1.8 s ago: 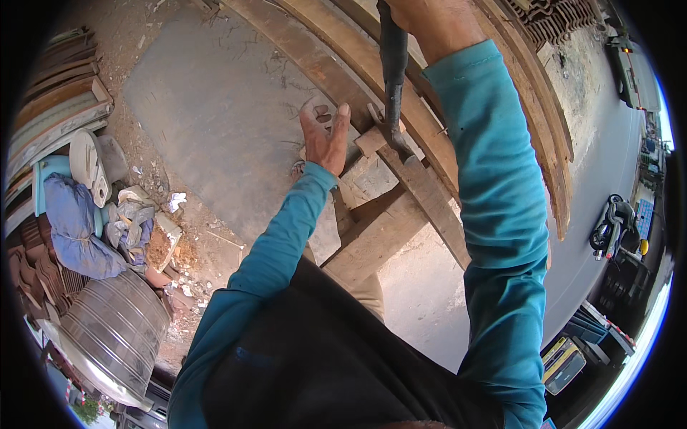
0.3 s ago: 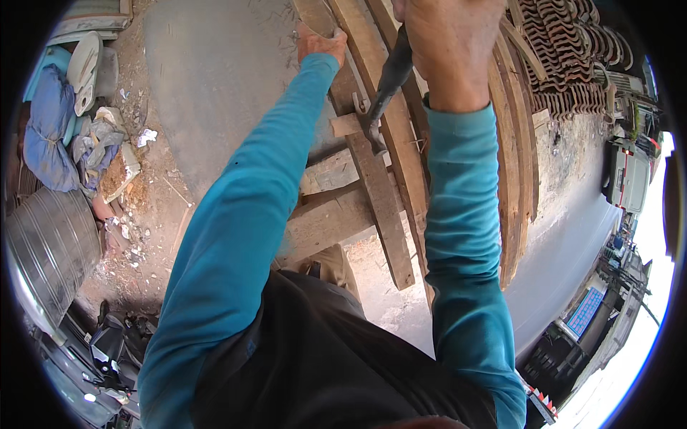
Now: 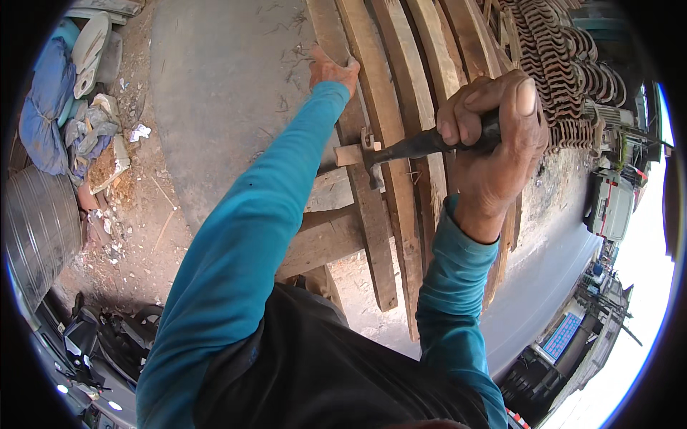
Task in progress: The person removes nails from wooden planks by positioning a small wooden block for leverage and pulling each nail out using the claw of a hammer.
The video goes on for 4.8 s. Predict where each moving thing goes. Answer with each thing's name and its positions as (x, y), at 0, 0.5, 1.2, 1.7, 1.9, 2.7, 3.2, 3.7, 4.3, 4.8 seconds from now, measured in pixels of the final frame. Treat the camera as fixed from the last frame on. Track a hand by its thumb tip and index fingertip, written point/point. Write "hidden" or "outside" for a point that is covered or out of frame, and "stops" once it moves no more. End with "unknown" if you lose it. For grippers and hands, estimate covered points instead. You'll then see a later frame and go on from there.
claw hammer with dark handle: (421, 145) (468, 223) (483, 229) (488, 280) (490, 317) (426, 243) (489, 426) outside outside (489, 427)
small wooden block: (352, 154) (352, 154) (352, 154) (352, 154) (367, 158) (361, 167) (287, 314) (437, 293) (333, 173) (383, 282)
left hand: (355, 57)/(314, 44) (373, 69)/(342, 60) (376, 73)/(344, 58) (388, 81)/(351, 65) (394, 186)/(378, 156) (353, 187)/(354, 171) (375, 386)/(375, 363) (480, 368)/(478, 371) (389, 294)/(362, 261) (447, 364)/(440, 351)
right hand: (515, 68)/(492, 102) (526, 262)/(511, 264) (538, 241)/(525, 253) (509, 326)/(498, 318) (527, 338)/(513, 335) (528, 302)/(502, 305) (495, 424)/(489, 421) outside outside (490, 428)/outside

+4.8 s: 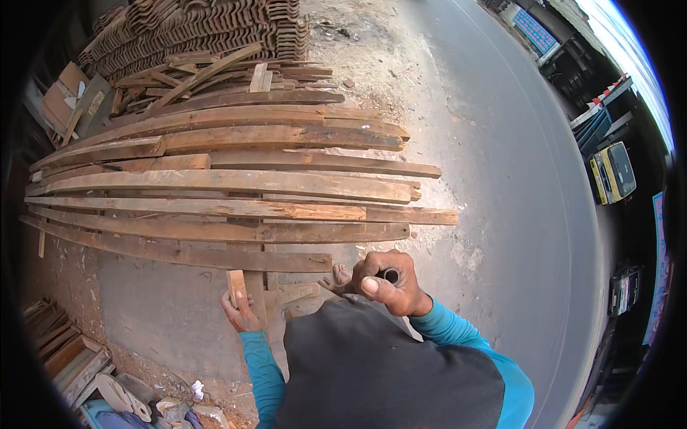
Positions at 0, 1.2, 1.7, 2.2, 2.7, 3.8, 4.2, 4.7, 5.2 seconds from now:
claw hammer with dark handle: (370, 278) (438, 137) (395, 172) (324, 246) (407, 224) (448, 224) (329, 271) (310, 297) (271, 305)
small wooden block: (237, 287) (296, 240) (281, 256) (276, 261) (289, 263) (307, 255) (293, 267) (299, 273) (300, 277)
left hand: (236, 292)/(233, 288) (305, 233)/(305, 238) (291, 243)/(292, 248) (278, 265)/(277, 268) (298, 262)/(293, 261) (333, 259)/(317, 256) (302, 275)/(288, 272) (305, 285)/(288, 281) (214, 262)/(199, 284)
right hand: (366, 281)/(376, 290) (430, 128)/(426, 138) (396, 176)/(385, 181) (342, 213)/(348, 227) (416, 198)/(417, 214) (442, 233)/(439, 236) (344, 268)/(354, 268) (333, 288)/(342, 290) (303, 316)/(308, 312)

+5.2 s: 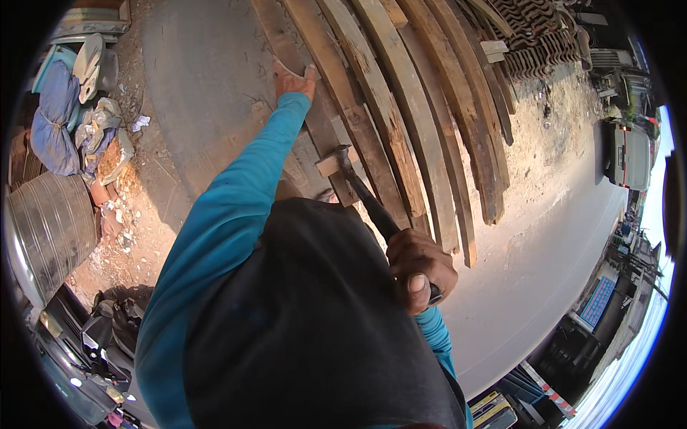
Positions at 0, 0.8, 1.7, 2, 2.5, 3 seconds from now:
claw hammer with dark handle: (376, 211) (365, 357) (287, 204) (278, 167) (271, 149) (218, 74)
left hand: (313, 69)/(271, 61) (312, 112)/(260, 94) (286, 73)/(248, 61) (287, 70)/(251, 60) (280, 55)/(244, 44) (273, 44)/(238, 33)
right hand: (407, 280)/(399, 273) (406, 428)/(400, 406) (333, 249)/(329, 249) (311, 160)/(317, 183) (316, 164)/(315, 181) outside/(237, 20)

